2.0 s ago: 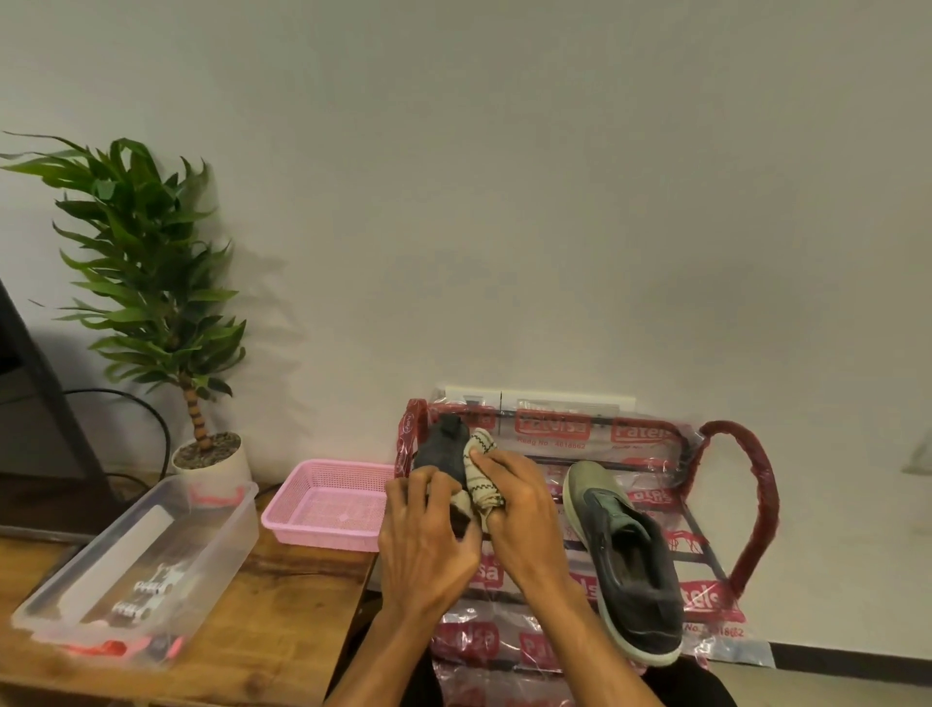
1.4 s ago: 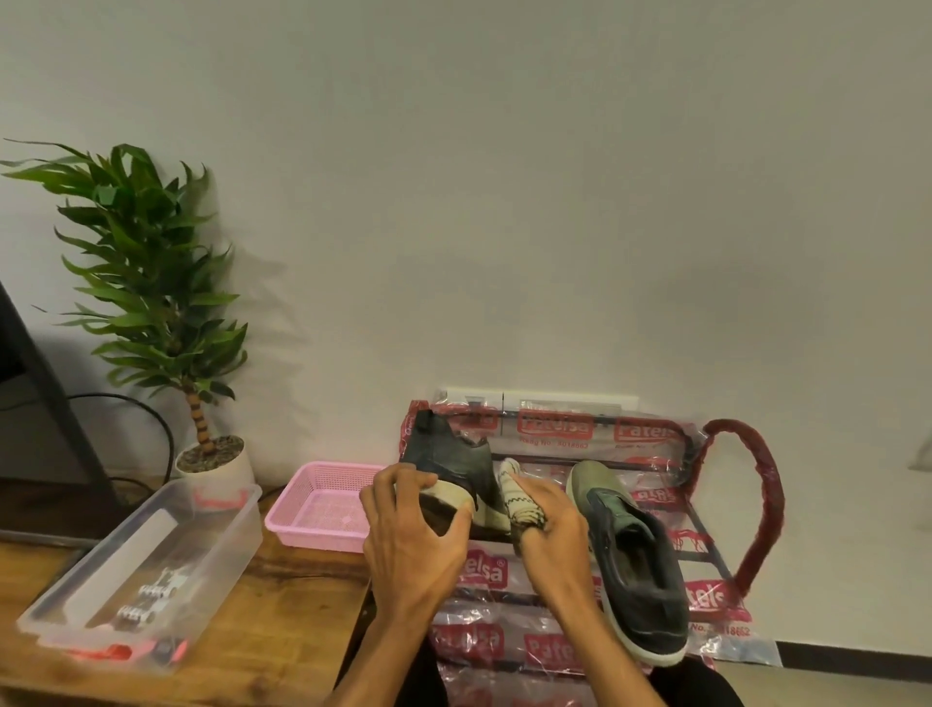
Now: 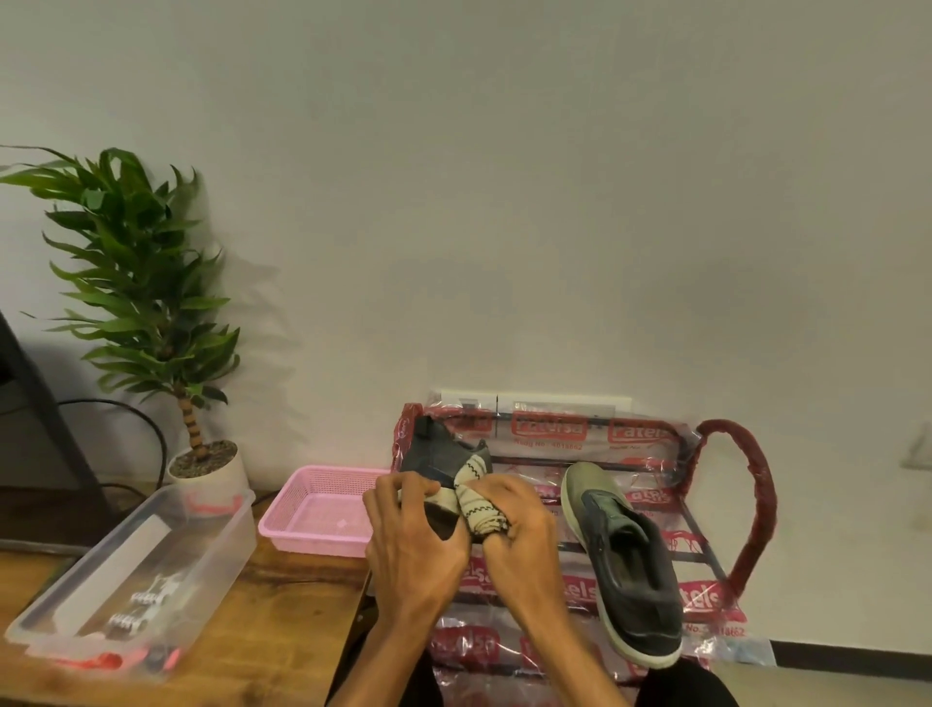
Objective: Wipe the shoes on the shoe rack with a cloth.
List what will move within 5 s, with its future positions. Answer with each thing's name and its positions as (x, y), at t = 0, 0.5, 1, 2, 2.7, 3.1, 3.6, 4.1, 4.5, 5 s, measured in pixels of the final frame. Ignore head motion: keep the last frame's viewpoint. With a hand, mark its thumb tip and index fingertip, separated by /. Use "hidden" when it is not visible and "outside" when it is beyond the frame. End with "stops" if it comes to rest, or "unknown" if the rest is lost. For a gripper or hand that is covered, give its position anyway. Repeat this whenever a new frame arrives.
cream checked cloth: (478, 499) (495, 510) (502, 483) (486, 477) (469, 486) (471, 489) (512, 479) (483, 498) (504, 519) (485, 494)
right hand: (480, 514)/(461, 482) (505, 524)/(479, 497) (488, 500)/(489, 453) (503, 502)/(487, 452) (473, 508)/(463, 469) (468, 508)/(459, 465) (525, 493)/(505, 468) (489, 525)/(467, 490) (516, 535)/(497, 525) (492, 518)/(472, 482)

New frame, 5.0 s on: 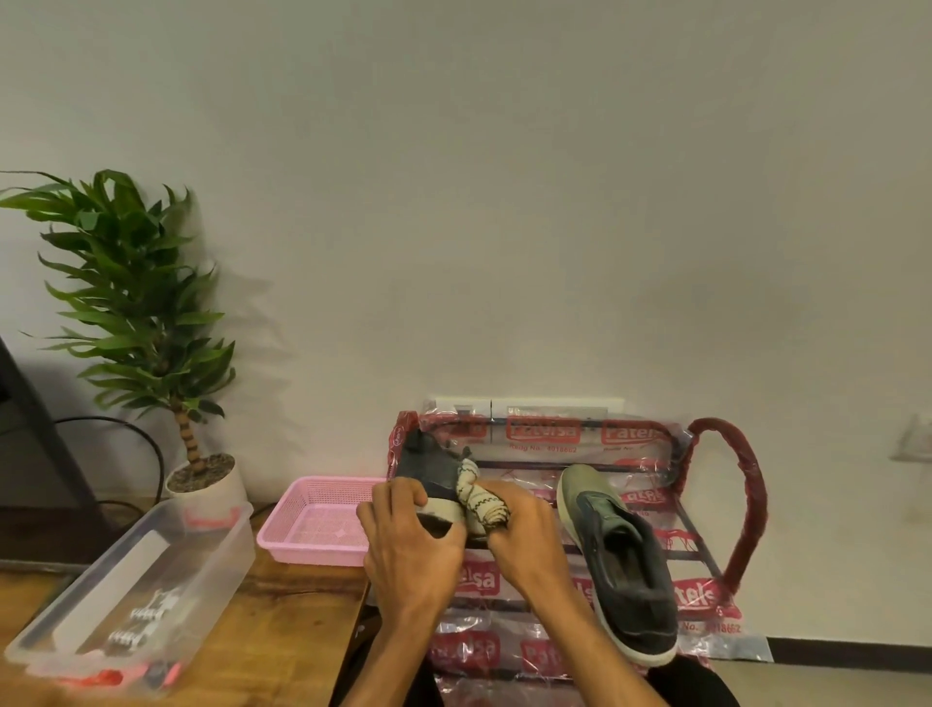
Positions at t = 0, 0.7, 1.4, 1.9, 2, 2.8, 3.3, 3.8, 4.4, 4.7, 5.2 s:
grey-green slip-on sneaker: (435, 478) (438, 478) (454, 483) (455, 474) (454, 470) (485, 528) (506, 537) (518, 562) (517, 559) (517, 555) (522, 534)
cream checked cloth: (481, 499) (483, 489) (509, 492) (528, 542) (528, 547) (546, 538) (564, 541) (568, 527) (558, 523) (563, 519) (559, 502)
left hand: (463, 523)/(428, 499) (449, 506)/(414, 483) (497, 553)/(479, 513) (477, 522)/(455, 490) (480, 521)/(460, 488) (535, 615)/(514, 576) (542, 613)/(528, 591) (520, 538)/(507, 500) (505, 505)/(514, 481) (487, 531)/(522, 487) (501, 510)/(530, 472)
right hand: (488, 522)/(467, 486) (487, 516)/(469, 475) (509, 516)/(492, 483) (535, 570)/(519, 548) (535, 573)/(520, 552) (531, 553)/(532, 527) (566, 567)/(552, 548) (569, 539)/(559, 537) (563, 541)/(545, 523) (567, 539)/(552, 516) (567, 528)/(545, 496)

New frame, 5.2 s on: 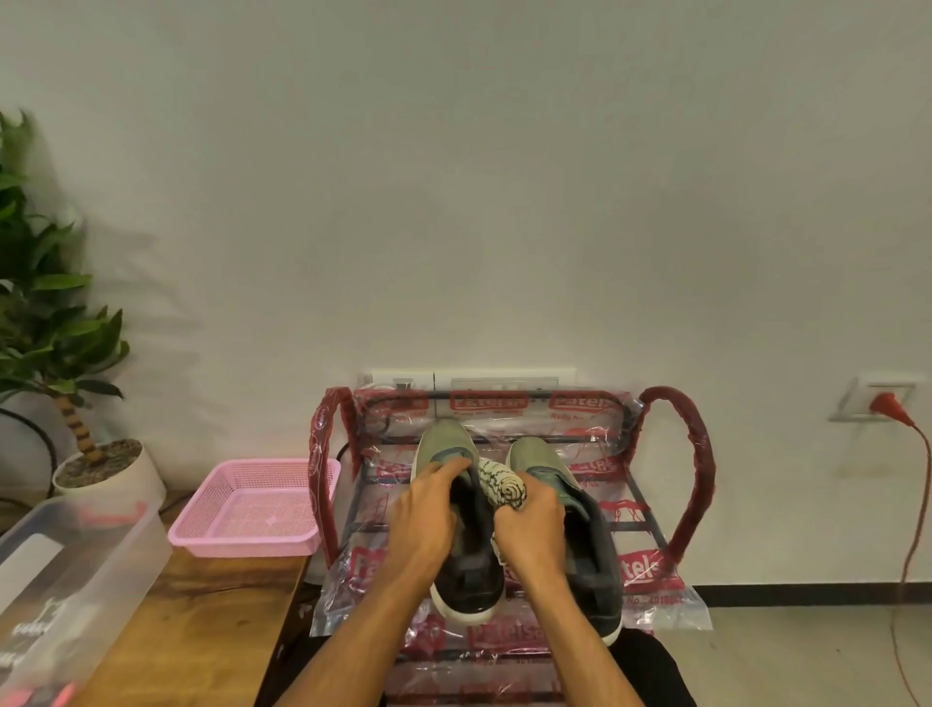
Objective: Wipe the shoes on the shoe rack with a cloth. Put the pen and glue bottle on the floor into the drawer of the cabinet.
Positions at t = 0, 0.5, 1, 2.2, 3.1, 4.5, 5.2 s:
grey-green slip-on sneaker: (462, 520) (460, 534) (448, 522) (448, 522) (457, 542) (447, 523) (447, 523)
grey-green slip-on sneaker: (577, 532) (577, 532) (564, 538) (529, 543) (529, 526) stops
cream checked cloth: (501, 485) (512, 490) (665, 472) (596, 526) (564, 468) (219, 498) (267, 498)
left hand: (439, 496)/(471, 452) (445, 506)/(465, 446) (575, 514)/(569, 470) (534, 498)/(548, 487) (447, 519)/(463, 474) (197, 569)/(211, 522) (230, 554)/(231, 504)
right hand: (509, 514)/(486, 480) (517, 511)/(497, 483) (666, 473)/(660, 447) (601, 533)/(586, 509) (558, 482)/(551, 454) (255, 510)/(238, 490) (249, 526)/(271, 514)

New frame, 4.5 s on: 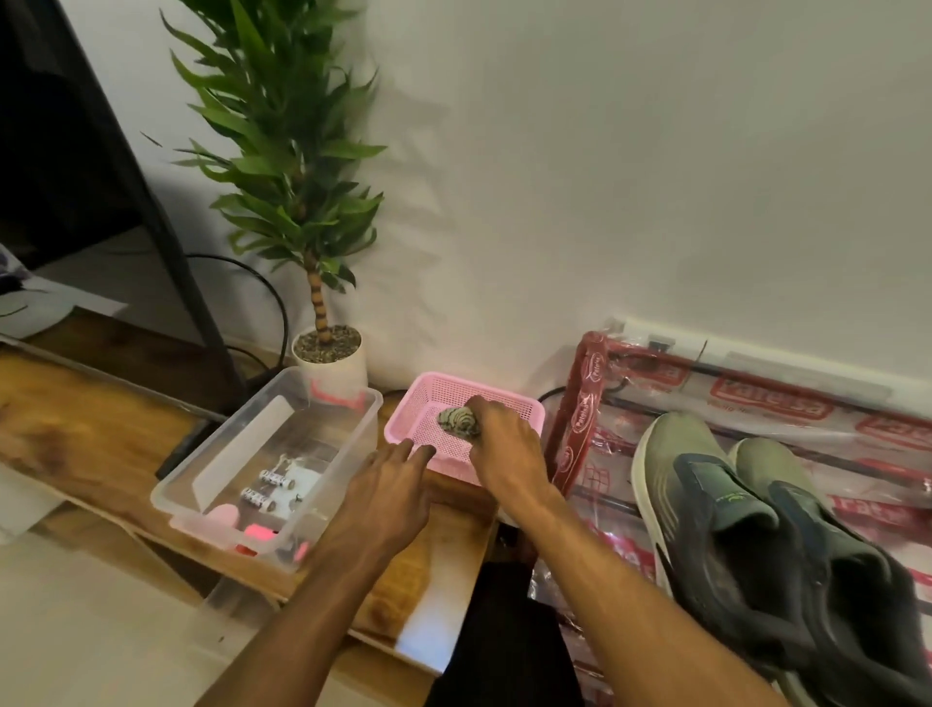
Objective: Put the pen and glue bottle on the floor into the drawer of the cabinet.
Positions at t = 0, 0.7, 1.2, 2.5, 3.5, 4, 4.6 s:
cream checked cloth: (459, 421) (477, 426) (469, 431) (659, 554) hidden hidden hidden
left hand: (424, 483)/(437, 439) (441, 472)/(444, 422) (447, 480)/(453, 424) outside outside outside outside
right hand: (484, 442)/(467, 415) (456, 448)/(470, 439) (475, 451)/(473, 428) outside outside outside outside

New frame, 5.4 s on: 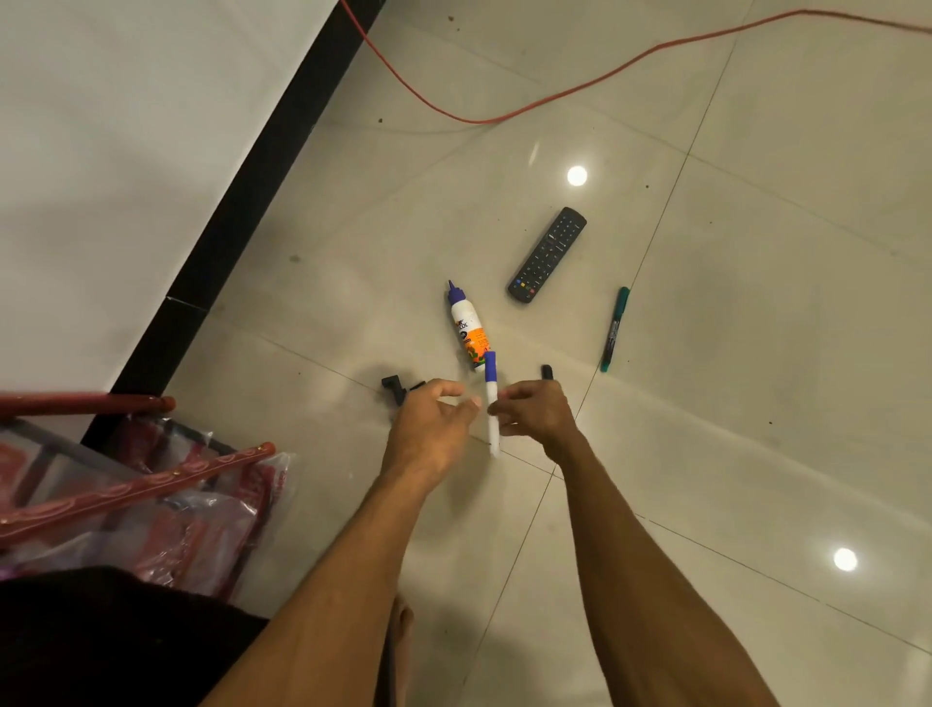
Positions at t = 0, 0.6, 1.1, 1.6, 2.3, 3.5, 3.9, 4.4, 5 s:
white marker with blue cap: (492, 402) (449, 395) (490, 404) (499, 396) (465, 382) (473, 384) (509, 376) (506, 381) (459, 362)
black pen: (548, 376) (548, 376) (548, 376) (549, 405) (494, 377) (471, 388) (502, 390) (499, 400) (466, 370)
green pen: (615, 329) (615, 329) (615, 329) (615, 329) (615, 329) (615, 329) (615, 329) (596, 335) (523, 326)
left hand: (478, 395)/(470, 388) (455, 390)/(459, 383) (497, 398)/(496, 385) (509, 400)/(504, 373) (477, 380)/(467, 371) (495, 388)/(485, 370) (528, 379)/(523, 364) (521, 383)/(517, 371) (487, 369)/(474, 347)
right hand: (492, 411)/(496, 406) (459, 413)/(450, 392) (546, 427)/(552, 417) (559, 420)/(558, 410) (499, 383)/(499, 379) (557, 370)/(566, 369) (615, 360)/(613, 355) (605, 355)/(605, 352) (515, 371)/(516, 361)

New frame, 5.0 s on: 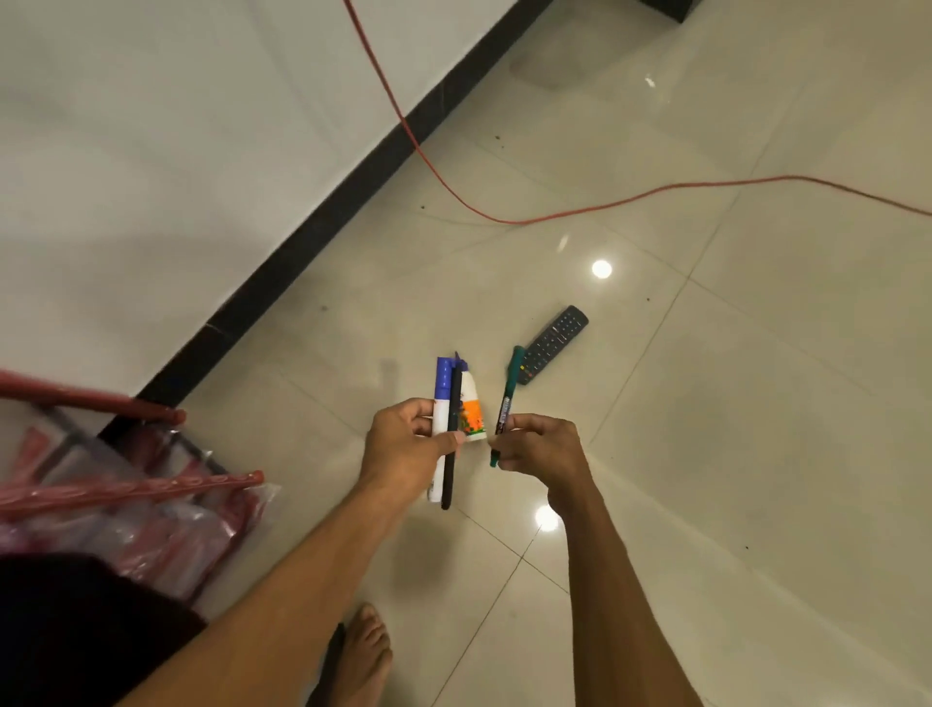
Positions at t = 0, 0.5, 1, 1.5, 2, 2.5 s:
white marker with blue cap: (440, 429) (247, 431) hidden hidden hidden hidden
black pen: (451, 436) (278, 428) hidden hidden hidden hidden
green pen: (507, 405) (245, 422) hidden hidden hidden hidden
left hand: (464, 439)/(456, 417) (278, 423)/(267, 398) unknown
right hand: (493, 445)/(496, 436) (292, 495)/(284, 449) unknown

